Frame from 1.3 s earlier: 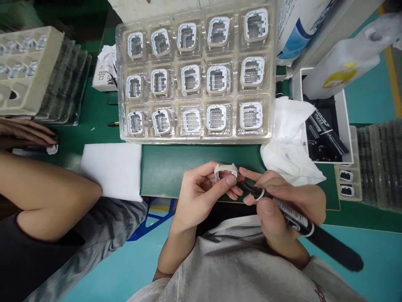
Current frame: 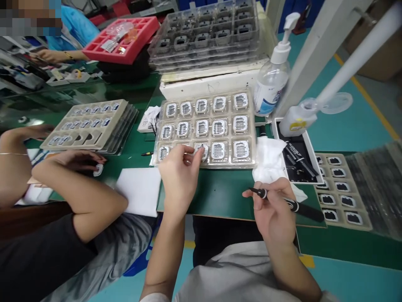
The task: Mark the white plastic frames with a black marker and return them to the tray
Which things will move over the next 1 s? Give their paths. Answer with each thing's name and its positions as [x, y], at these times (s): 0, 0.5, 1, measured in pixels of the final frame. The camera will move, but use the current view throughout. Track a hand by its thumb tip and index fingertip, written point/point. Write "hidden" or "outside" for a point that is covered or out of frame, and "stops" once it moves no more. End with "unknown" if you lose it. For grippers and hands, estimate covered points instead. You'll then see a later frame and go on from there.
black marker pen: [286, 202] [251, 228] [231, 204]
left hand: [202, 149]/[195, 155] [219, 187]/[216, 194] [226, 195]/[223, 190]
right hand: [267, 188]/[268, 194] [245, 204]/[243, 196] [246, 197]/[240, 186]

